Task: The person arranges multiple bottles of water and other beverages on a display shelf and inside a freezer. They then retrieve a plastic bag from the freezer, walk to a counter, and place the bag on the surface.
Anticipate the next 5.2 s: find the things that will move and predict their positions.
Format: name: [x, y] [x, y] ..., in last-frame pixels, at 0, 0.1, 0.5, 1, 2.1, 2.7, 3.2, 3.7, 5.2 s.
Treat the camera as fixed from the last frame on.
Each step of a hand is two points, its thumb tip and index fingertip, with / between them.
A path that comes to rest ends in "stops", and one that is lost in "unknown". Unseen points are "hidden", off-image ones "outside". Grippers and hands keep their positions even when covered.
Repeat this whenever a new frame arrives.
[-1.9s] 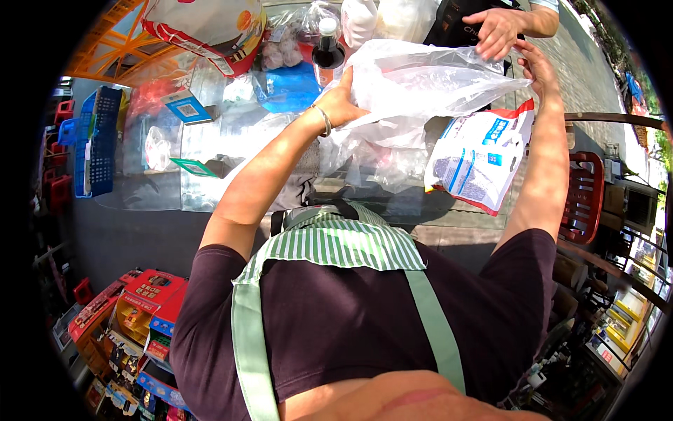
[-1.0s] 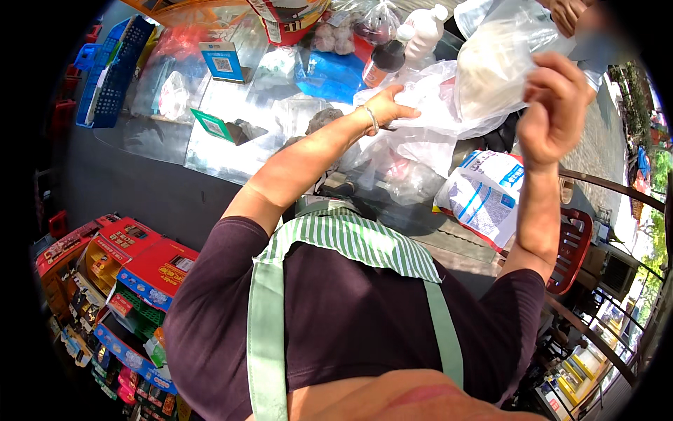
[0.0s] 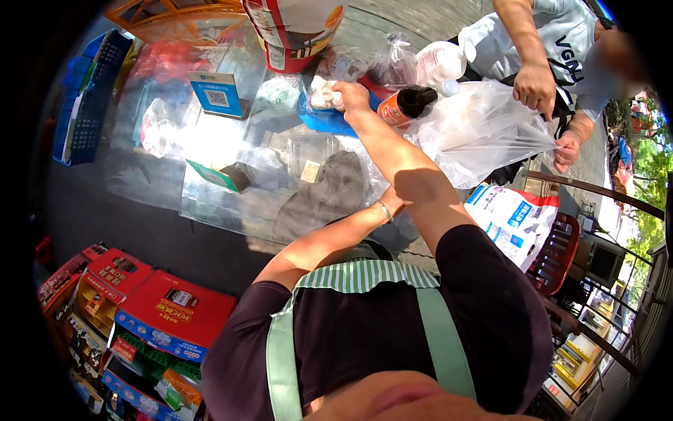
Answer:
large translucent plastic shopping bag: [478, 135] [466, 129] [492, 129] [485, 154] [456, 152] [454, 161] [485, 180] [475, 171] [465, 166]
small clear bag of garlic: [334, 84] [313, 104] [441, 148] [448, 178] hidden hidden hidden hidden hidden
white plastic detergent bottle: [442, 63] [442, 63] [442, 63] [442, 63] [431, 57] [545, 158] [527, 181] [505, 178] [514, 189]
left hand: [424, 188]/[423, 186] [420, 184]/[418, 181] [406, 182]/[402, 176] [412, 176]/[425, 165] [389, 190]/[389, 204] [414, 159]/[421, 146] [409, 197]/[419, 183] [425, 187]/[433, 185] [377, 169]/[392, 158]
right hand: [334, 84]/[336, 83] [317, 101]/[317, 96] [510, 193]/[486, 146] [469, 175]/[450, 167] [447, 50]/[449, 43] [602, 156]/[598, 145] [556, 172]/[563, 168] [533, 164]/[537, 166] [476, 235]/[473, 224]

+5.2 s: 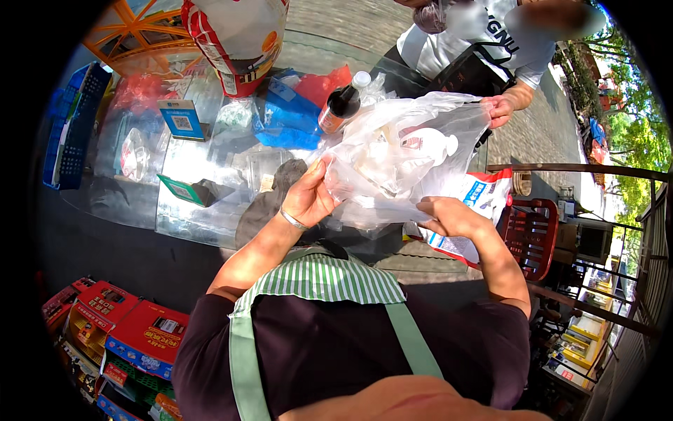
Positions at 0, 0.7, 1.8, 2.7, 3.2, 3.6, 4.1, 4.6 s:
right hand: [425, 221]/[421, 211] [427, 222]/[420, 210] [431, 224]/[424, 213] [418, 219]/[417, 202] stops

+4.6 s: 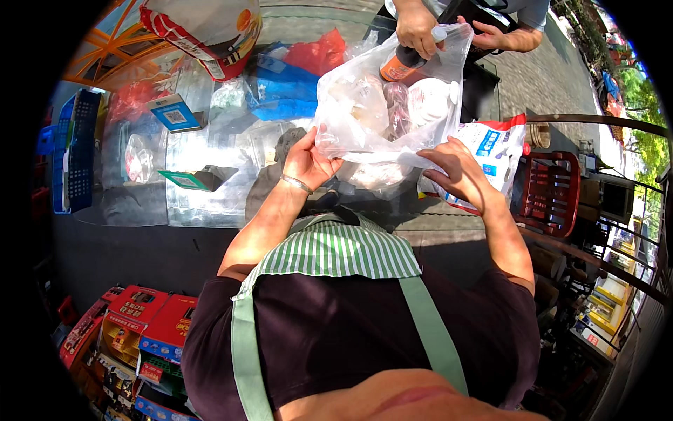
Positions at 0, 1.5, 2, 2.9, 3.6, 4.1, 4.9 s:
large translucent plastic shopping bag: [389, 103] [411, 113] [425, 124] [368, 101] stops
dark gray cleaning cloth: hidden hidden hidden [292, 150] [302, 100] [245, 156] [396, 252]
green QR code stand: [184, 180] [184, 180] [184, 180] [184, 180] [184, 182] [157, 183] [261, 124]
left hand: [311, 128]/[325, 124] [379, 149]/[383, 111] [305, 166]/[302, 144] [303, 178]/[300, 155] [188, 190]/[169, 179] [162, 184]/[161, 173] [238, 126]/[232, 112]
right hand: [430, 173]/[423, 153] [390, 184]/[392, 179] [456, 135]/[460, 115] [296, 202]/[287, 162] [311, 96]/[315, 73] [255, 167]/[232, 164] [431, 249]/[415, 239]

